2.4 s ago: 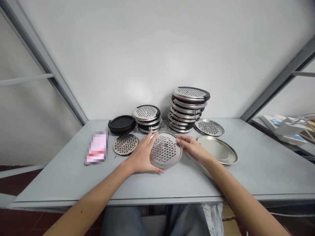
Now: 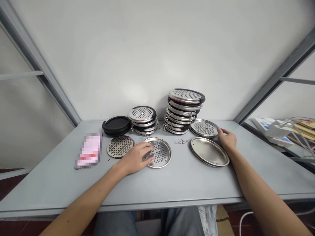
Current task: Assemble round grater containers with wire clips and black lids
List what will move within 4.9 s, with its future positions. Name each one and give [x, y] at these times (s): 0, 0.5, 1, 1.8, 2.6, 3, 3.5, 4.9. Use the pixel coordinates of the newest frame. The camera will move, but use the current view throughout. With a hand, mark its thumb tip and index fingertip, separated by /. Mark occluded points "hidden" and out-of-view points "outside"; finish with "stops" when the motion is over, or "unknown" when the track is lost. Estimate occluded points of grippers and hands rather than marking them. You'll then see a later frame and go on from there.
flat perforated grater disc: [157, 153] [157, 153] [155, 153] [158, 157] [158, 156] [159, 156] [155, 155] [160, 159]
shallow steel base pan: [156, 153] [156, 153] [155, 154] [158, 157] [158, 156] [159, 156] [154, 156] [161, 159]
left hand: [153, 158]/[156, 150] [154, 169]/[154, 145] [154, 171]/[151, 136] [152, 175]/[154, 141] [154, 166]/[153, 144] [155, 154]/[151, 147] [157, 171]/[155, 143] [156, 174]/[158, 149]
right hand: [218, 129]/[217, 132] [225, 123]/[218, 120] [157, 145]/[154, 145] [164, 142]/[161, 142] [167, 139]/[166, 140] [168, 140]/[166, 139] [168, 143]/[163, 143] [167, 146]/[165, 146]

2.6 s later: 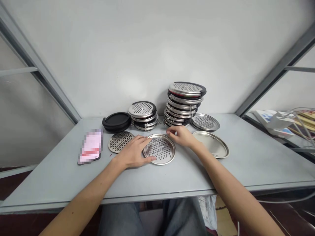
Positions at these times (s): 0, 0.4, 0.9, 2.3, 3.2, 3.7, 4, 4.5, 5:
left hand: [155, 160]/[154, 138] [156, 149]/[152, 141] [158, 165]/[156, 138] [158, 167]/[159, 143] stops
right hand: [168, 133]/[166, 134] [169, 135]/[166, 133] [168, 137]/[164, 137] [168, 140]/[165, 140] [168, 141]/[166, 142] [168, 141]/[166, 142] [168, 141]/[167, 143] [169, 141]/[168, 145] [166, 141]/[165, 142]

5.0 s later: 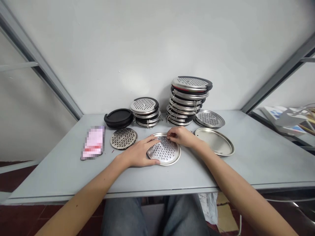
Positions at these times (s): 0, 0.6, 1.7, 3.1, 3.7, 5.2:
flat perforated grater disc: [162, 150] [163, 150] [164, 149] [162, 149] [162, 149] [160, 138]
left hand: [159, 165]/[161, 141] [160, 164]/[161, 141] [159, 164]/[161, 138] [157, 163]/[158, 135] [158, 165]/[159, 133] [161, 158]/[156, 126]
right hand: [169, 138]/[168, 139] [170, 138]/[167, 137] [172, 131]/[168, 130] [167, 137]/[165, 140] [168, 135]/[165, 138] [168, 126]/[167, 127]

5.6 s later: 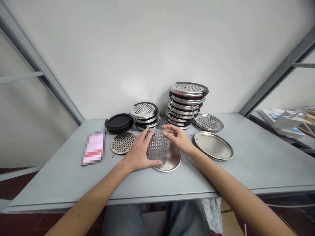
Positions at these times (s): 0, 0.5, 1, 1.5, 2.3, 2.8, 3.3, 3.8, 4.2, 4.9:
flat perforated grater disc: [156, 145] [137, 140] [124, 141] stops
shallow steel base pan: [165, 157] [165, 157] [165, 157] [165, 157] [165, 157] [163, 154] [162, 150] stops
left hand: [161, 163]/[155, 130] [146, 152]/[135, 127] [134, 147]/[119, 132] [135, 147]/[121, 133] [163, 160]/[165, 141] [164, 171]/[166, 142] [163, 164]/[161, 139] [163, 164]/[159, 137] [160, 163]/[160, 136] [161, 167]/[161, 138]
right hand: [164, 133]/[161, 128] [168, 128]/[164, 129] [166, 132]/[162, 134] [165, 133]/[161, 136] [172, 134]/[169, 135] [171, 136]/[168, 137] stops

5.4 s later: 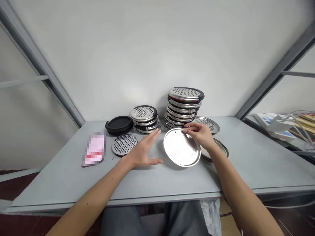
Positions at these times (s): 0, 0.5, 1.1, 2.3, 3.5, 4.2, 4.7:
shallow steel base pan: [182, 147] [214, 143] [211, 145] stops
left hand: [163, 164]/[161, 131] [162, 158]/[164, 143] [161, 155]/[163, 146] [160, 154]/[162, 148] [154, 144]/[156, 140] [156, 147]/[158, 146] [156, 148]/[159, 146]
right hand: [181, 131]/[181, 127] [221, 134]/[224, 133] [220, 138]/[219, 137] [218, 139]/[216, 138] [165, 142]/[159, 142] [163, 142]/[160, 139] [163, 145]/[160, 139]

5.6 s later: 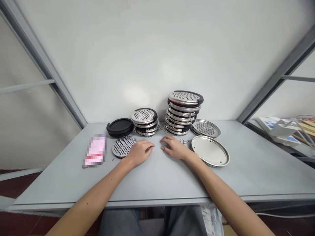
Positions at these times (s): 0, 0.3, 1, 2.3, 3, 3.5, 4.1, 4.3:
round grater container with black rim: [144, 116] [144, 116] [144, 116] [145, 109] [169, 149] [163, 151] [163, 151] [160, 153]
left hand: [152, 148]/[155, 148] [152, 147]/[155, 147] [142, 126]/[141, 114] [140, 115]/[138, 110] [161, 165]/[166, 157] [161, 174]/[158, 139] [161, 176]/[156, 136] [159, 176]/[156, 138]
right hand: [163, 148]/[160, 142] [163, 148]/[160, 143] [164, 147]/[161, 142] [164, 146]/[161, 142] [174, 129]/[164, 133] [167, 135]/[163, 132] [166, 135]/[162, 133] [164, 138]/[161, 135]

